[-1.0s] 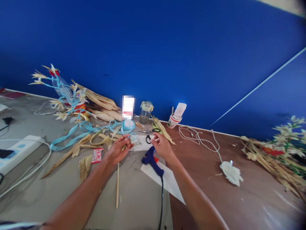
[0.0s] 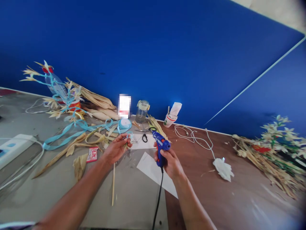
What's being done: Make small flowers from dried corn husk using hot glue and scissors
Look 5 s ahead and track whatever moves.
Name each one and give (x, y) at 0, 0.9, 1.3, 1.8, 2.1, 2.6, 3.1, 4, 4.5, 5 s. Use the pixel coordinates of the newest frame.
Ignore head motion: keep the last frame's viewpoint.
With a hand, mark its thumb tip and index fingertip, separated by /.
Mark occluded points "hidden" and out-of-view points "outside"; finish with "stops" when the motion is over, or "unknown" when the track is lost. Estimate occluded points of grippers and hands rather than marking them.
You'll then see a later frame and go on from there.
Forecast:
blue hot glue gun: (162, 146) (141, 155) (141, 156) (140, 156) (140, 156) (140, 156) (150, 152) (158, 146) stops
small corn husk flower: (128, 139) (131, 139) (131, 139) (132, 139) (132, 139) (132, 139) (132, 141) (139, 148) (143, 153) (145, 154)
short light blue ribbon piece: (131, 137) hidden hidden hidden hidden hidden hidden (125, 142) (127, 144) (125, 149)
left hand: (128, 140)/(129, 136) (132, 141)/(132, 138) (132, 142)/(132, 138) (132, 141)/(131, 138) (132, 142)/(131, 139) (132, 142)/(131, 138) (133, 142)/(133, 140) (141, 153)/(141, 154) (144, 154)/(140, 152) (145, 156)/(142, 154)
right hand: (160, 150)/(155, 146) (138, 164)/(138, 160) (138, 163)/(139, 161) (138, 164)/(139, 162) (137, 163)/(138, 162) (138, 163)/(139, 162) (142, 160)/(144, 154) (149, 148)/(152, 148) stops

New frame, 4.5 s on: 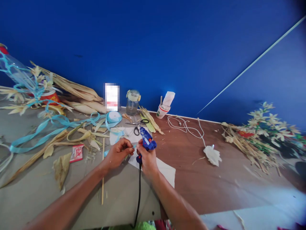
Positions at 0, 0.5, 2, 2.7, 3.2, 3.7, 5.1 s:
blue hot glue gun: (147, 140) (148, 140) (139, 151) (137, 151) (140, 150) (140, 149) (129, 151)
small corn husk flower: (133, 148) (136, 149) (121, 135) (122, 135) (122, 135) (122, 135) (126, 143)
short light blue ribbon piece: (114, 141) (112, 147) (115, 150) (115, 155) (115, 157) (116, 155) (118, 155)
left hand: (134, 149)/(130, 148) (135, 152)/(132, 150) (121, 138)/(122, 135) (122, 138)/(122, 136) (122, 138)/(122, 136) (121, 138)/(121, 136) (126, 145)/(124, 144)
right hand: (138, 145)/(140, 143) (139, 144)/(141, 143) (133, 156)/(134, 156) (132, 154)/(137, 160) (134, 153)/(137, 160) (136, 152)/(136, 160) (129, 141)/(129, 146)

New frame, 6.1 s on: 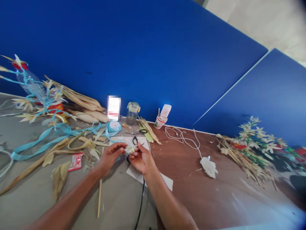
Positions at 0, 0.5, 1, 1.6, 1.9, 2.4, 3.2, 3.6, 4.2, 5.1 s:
small corn husk flower: (131, 149) (136, 145) (124, 149) (120, 144) (121, 146) (110, 140) (119, 145) (119, 145) (123, 148) (127, 153)
short light blue ribbon piece: (109, 159) (105, 158) (94, 154) stops
left hand: (125, 149)/(125, 145) (102, 135)/(96, 133) (125, 150)/(129, 146) (119, 145)/(122, 142) (120, 147)/(123, 144) (112, 141)/(115, 138) (120, 146)/(123, 145) (121, 145)/(122, 146) (121, 149)/(125, 147) (122, 153)/(127, 152)

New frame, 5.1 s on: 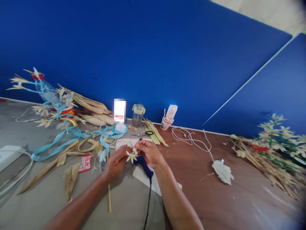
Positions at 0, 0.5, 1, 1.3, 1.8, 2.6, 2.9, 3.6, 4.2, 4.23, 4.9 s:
right hand: (135, 144)/(136, 147) (133, 153)/(136, 152) (134, 153)/(135, 153) (132, 154)/(134, 153) (133, 153)/(134, 152) (136, 150)/(134, 151) (132, 154)/(135, 153) (136, 145)/(136, 148) (131, 151)/(135, 152) (131, 151)/(135, 152) (131, 150)/(134, 154)

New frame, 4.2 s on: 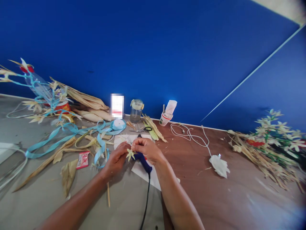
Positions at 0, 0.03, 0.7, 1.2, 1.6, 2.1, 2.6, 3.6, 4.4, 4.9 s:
small corn husk flower: (131, 154) (130, 154) (129, 153) (129, 153) (130, 153) (131, 154) (127, 150) (120, 142) (122, 145) (122, 144)
left hand: (128, 153)/(134, 154) (128, 153)/(134, 154) (129, 152)/(134, 155) (130, 153)/(135, 156) (131, 152)/(132, 160) (130, 154)/(134, 160) unknown
right hand: (130, 148)/(134, 148) (130, 148)/(134, 148) (129, 146)/(132, 151) (134, 140)/(136, 144) (130, 147)/(131, 150) (131, 149)/(132, 150) (138, 137)/(137, 141) (131, 140)/(129, 147) (124, 148)/(127, 150) (123, 149)/(126, 151)

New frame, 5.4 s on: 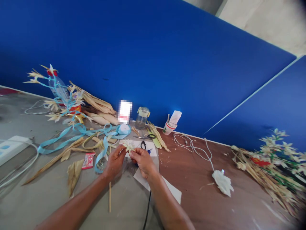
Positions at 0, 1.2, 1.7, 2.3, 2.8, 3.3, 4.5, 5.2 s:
small corn husk flower: (129, 148) (123, 139) hidden hidden hidden hidden hidden hidden
left hand: (127, 150)/(128, 151) (121, 144)/(122, 138) (123, 145)/(125, 144) (125, 146)/(127, 145) (125, 147)/(127, 145) (125, 147)/(129, 149) (122, 145)/(122, 149) (126, 152)/(126, 151)
right hand: (129, 153)/(132, 156) (121, 143)/(123, 144) (130, 124)/(131, 126) (127, 123)/(126, 125) (126, 125)/(124, 126) (136, 127)/(136, 123) (136, 158)/(131, 159) (138, 160)/(135, 154)

